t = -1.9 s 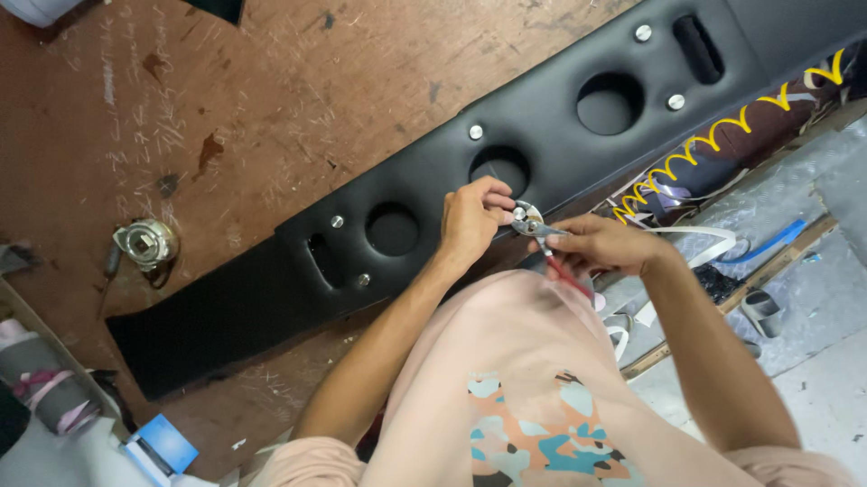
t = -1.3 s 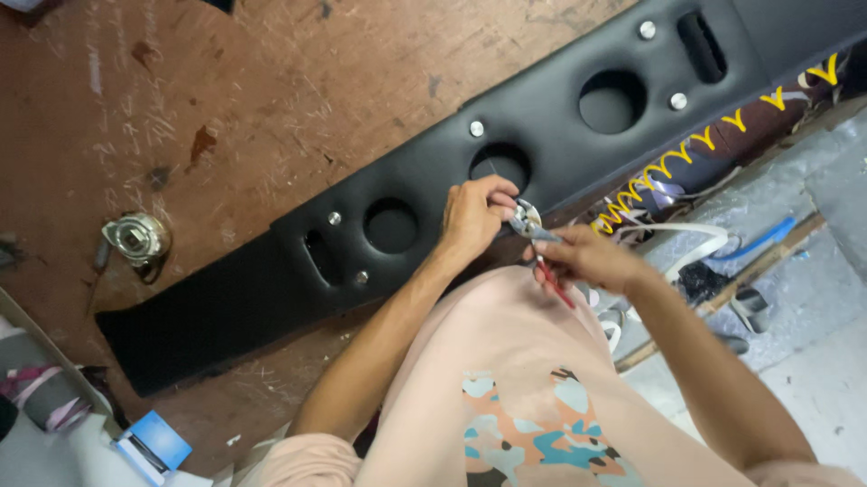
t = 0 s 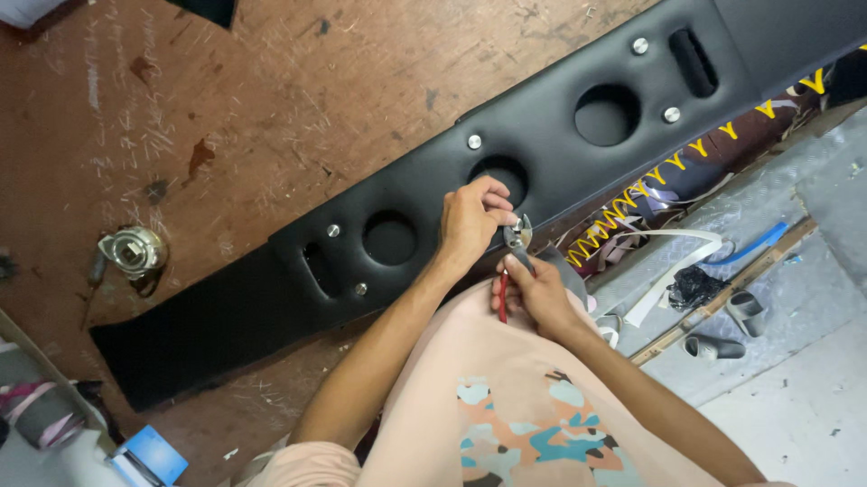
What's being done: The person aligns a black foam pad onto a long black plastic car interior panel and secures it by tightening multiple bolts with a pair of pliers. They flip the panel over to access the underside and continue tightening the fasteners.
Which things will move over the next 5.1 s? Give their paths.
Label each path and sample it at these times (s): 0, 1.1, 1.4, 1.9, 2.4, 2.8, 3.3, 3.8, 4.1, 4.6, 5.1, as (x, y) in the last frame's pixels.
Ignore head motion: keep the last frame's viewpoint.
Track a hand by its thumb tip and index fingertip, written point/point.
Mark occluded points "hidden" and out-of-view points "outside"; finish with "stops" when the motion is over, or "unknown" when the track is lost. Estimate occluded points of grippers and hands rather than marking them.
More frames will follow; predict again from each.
red-handled pliers: (519, 260) (544, 255) (533, 232) (532, 230) (529, 231) (509, 234) (505, 234) (506, 230) (526, 227) (526, 227) (535, 225)
long black panel with padded cup-holder piece: (490, 183) (508, 189) (496, 164) (487, 162) (483, 155) (486, 155) (484, 154) (485, 152) (483, 152) (487, 151) (493, 153)
silver cap bolt: (516, 227) (528, 224) (514, 200) stops
left hand: (511, 217)/(506, 193) (494, 167)/(483, 106) (476, 137)/(466, 77) (500, 190)/(497, 184) (508, 193)/(491, 176) (509, 195)/(497, 176) (507, 194)/(497, 175) (507, 192)/(497, 173) (506, 190)/(497, 171) (505, 190)/(500, 169) (510, 196)/(498, 174)
right hand: (509, 260)/(499, 272) (537, 260)/(532, 274) (526, 236)/(525, 250) (537, 231)/(523, 242) (532, 231)/(519, 244) (501, 239)/(489, 247) (496, 240)/(485, 248) (498, 239)/(487, 248) (523, 233)/(511, 246) (514, 231)/(512, 248) (538, 227)/(525, 242)

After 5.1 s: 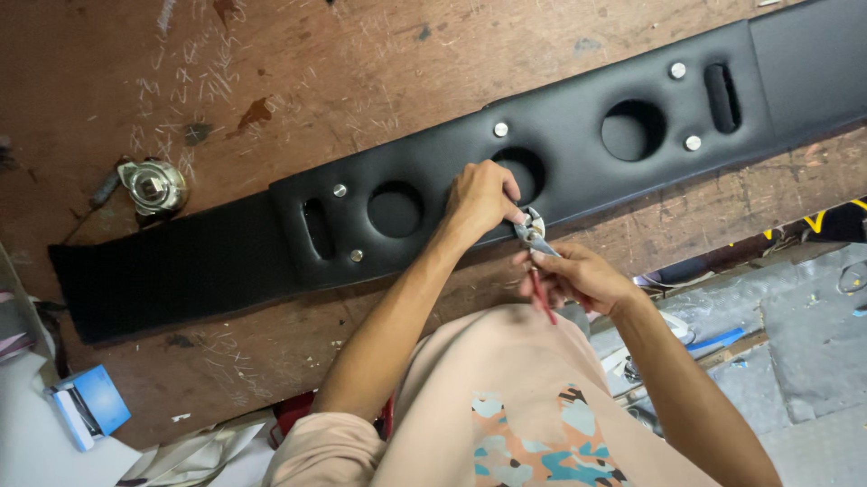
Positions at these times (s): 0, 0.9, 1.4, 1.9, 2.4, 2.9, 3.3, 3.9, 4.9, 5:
red-handled pliers: (539, 250) (520, 249) (515, 248) (537, 247) (599, 241) (567, 259) (552, 244) (548, 245) (534, 249) (539, 240)
left hand: (522, 219)/(514, 196) (525, 209)/(515, 192) (526, 207)/(514, 193) (533, 200)/(519, 190) (532, 216)/(526, 214) (537, 213)/(535, 204) (527, 209)/(524, 202) (522, 209)/(516, 206) (526, 206)/(522, 203) (525, 207)/(523, 203)
right hand: (542, 252)/(526, 265) (510, 251)/(494, 253) (509, 250)/(497, 251) (533, 257)/(515, 254) (590, 242)/(574, 230) (562, 271)/(543, 263) (552, 252)/(526, 247) (554, 251)/(526, 247) (526, 256)/(504, 260) (534, 256)/(519, 255)

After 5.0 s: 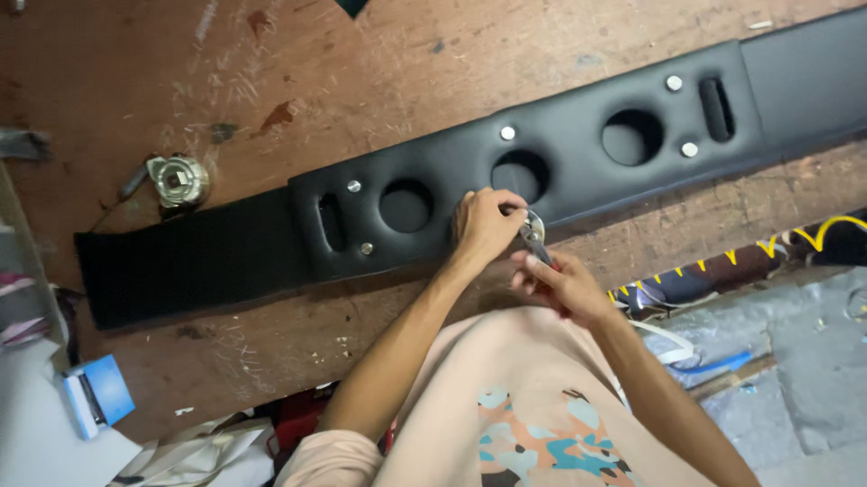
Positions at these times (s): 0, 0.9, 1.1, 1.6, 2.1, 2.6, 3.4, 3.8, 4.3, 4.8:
red-handled pliers: (538, 248) (539, 246) (542, 246) (524, 252) (520, 253) (539, 245) (524, 246) (517, 245) (533, 247) (526, 248)
left hand: (523, 214)/(522, 210) (513, 211)/(524, 203) (514, 212)/(523, 202) (511, 212)/(523, 205) (512, 213)/(523, 206) (512, 212)/(519, 204) (479, 246)/(468, 188) (483, 244)/(472, 186) (500, 267)/(497, 268) (522, 244)/(524, 246)
right hand: (532, 262)/(519, 263) (543, 249)/(523, 249) (548, 249)/(527, 252) (523, 253)/(506, 268) (515, 254)/(508, 269) (539, 250)/(525, 269) (517, 247)/(516, 273) (508, 243)/(497, 262) (522, 248)/(525, 272) (518, 246)/(514, 268)

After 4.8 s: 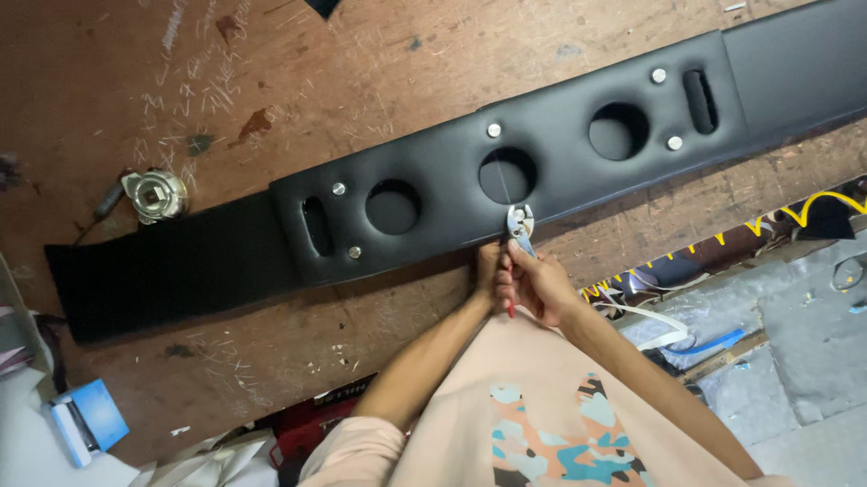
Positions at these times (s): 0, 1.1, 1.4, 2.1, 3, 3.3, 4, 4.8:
red-handled pliers: (520, 243) (596, 243) (638, 182) (632, 22) (646, 27) (653, 28) (654, 77) (535, 4)
long black panel with padded cup-holder piece: (507, 179) (503, 182) (500, 155) (506, 88) (515, 88) (516, 89) (517, 117) (514, 88)
silver cap bolt: (520, 214) (517, 219) (517, 219) (495, 61) (508, 70) (512, 74) (524, 111) (515, 66)
left hand: (518, 242)/(520, 244) (515, 240)/(525, 246) (513, 174)/(523, 197) (502, 51)/(503, 23) (508, 62)/(526, 34) (494, 67)/(515, 35) (520, 105)/(524, 69) (513, 50)/(511, 28)
right hand: (512, 242)/(509, 265) (577, 248)/(568, 266) (614, 185)/(606, 185) (603, 42)/(609, 45) (616, 44)/(623, 48) (620, 48)/(624, 48) (617, 89)/(616, 89) (536, 41)/(558, 5)

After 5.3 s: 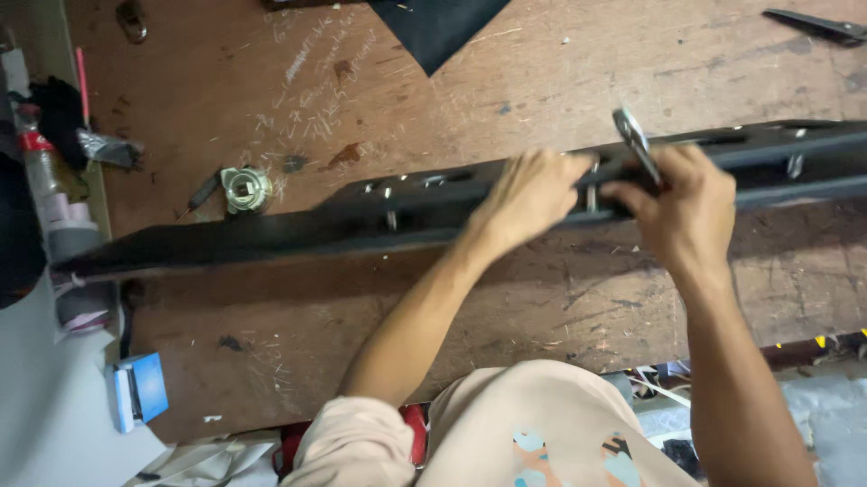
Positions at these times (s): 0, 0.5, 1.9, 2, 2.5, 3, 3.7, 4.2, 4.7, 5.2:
red-handled pliers: (639, 149) (589, 261) (626, 298) (619, 298) (564, 243) (563, 246) (500, 301) (414, 316) (407, 300) (400, 299)
long black panel with padded cup-holder piece: (569, 200) (520, 236) (526, 231) (530, 231) (525, 227) (529, 233) (527, 233) (527, 233) (520, 220) (528, 220)
silver cap bolt: (592, 196) (530, 274) (535, 267) (535, 267) (533, 263) (537, 270) (532, 259) stops
silver cap bolt: (392, 219) (392, 219) (392, 219) (392, 219) (392, 219) (392, 219) (356, 304) (354, 285) (355, 272) (365, 268)
left hand: (561, 180)/(586, 175) (515, 274)/(528, 256) (518, 291)/(530, 269) (532, 292)/(529, 283) (525, 272)/(533, 275) (531, 278)/(540, 280) (373, 285)/(367, 276) (379, 271)/(378, 262) (380, 263)/(380, 258) (386, 262)/(398, 259)
right hand: (608, 191)/(634, 167) (561, 273)/(566, 267) (602, 320)/(602, 313) (596, 313)/(598, 308) (542, 264)/(564, 269) (548, 272)/(571, 277) (499, 315)/(499, 329) (405, 324)/(399, 318) (399, 306)/(396, 307) (397, 296)/(387, 314)

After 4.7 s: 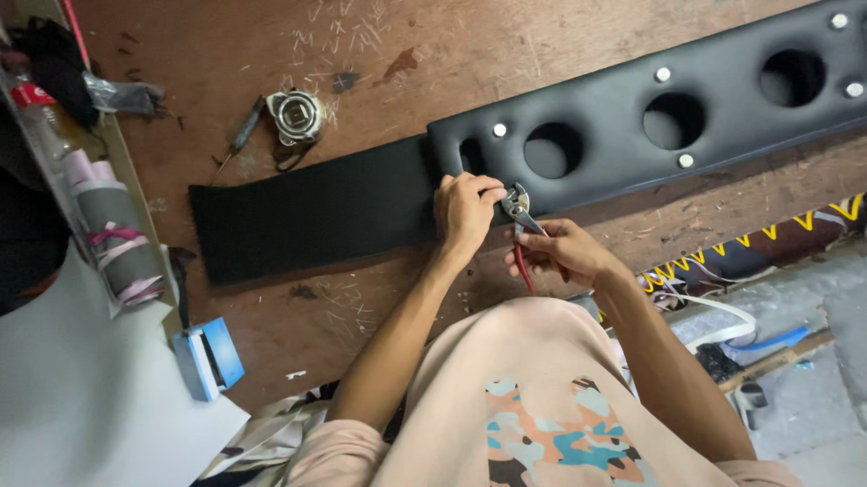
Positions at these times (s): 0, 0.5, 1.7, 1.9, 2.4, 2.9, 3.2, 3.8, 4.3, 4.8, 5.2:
red-handled pliers: (526, 227) (515, 228) (513, 228) (526, 223) (523, 225) (538, 230) (544, 225) (528, 208) (573, 213) (562, 223) (542, 222)
long black panel with padded cup-holder piece: (657, 127) (664, 126) (663, 126) (669, 127) (667, 130) (669, 126) (676, 126) (683, 121) (664, 127) stops
silver cap bolt: (509, 195) (515, 194) (516, 194) (521, 193) (527, 193) (524, 198) (527, 196) (527, 179) (515, 191) (525, 198) (516, 187)
left hand: (501, 189)/(498, 184) (504, 187)/(519, 183) (508, 188)/(522, 184) (514, 188)/(519, 180) (500, 231)/(507, 243) (528, 224)/(534, 233) (526, 222)/(524, 218) (538, 221)/(539, 221) (512, 219)/(509, 210) (526, 194)/(523, 187) (501, 188)/(512, 169)
right hand: (521, 234)/(508, 236) (512, 225)/(499, 245) (515, 232)/(496, 245) (519, 224)/(508, 244) (518, 229)/(502, 243) (540, 243)/(520, 253) (542, 235)/(530, 251) (525, 212)/(518, 237) (563, 233)/(558, 243) (554, 234)/(541, 242) (544, 239)/(524, 231)

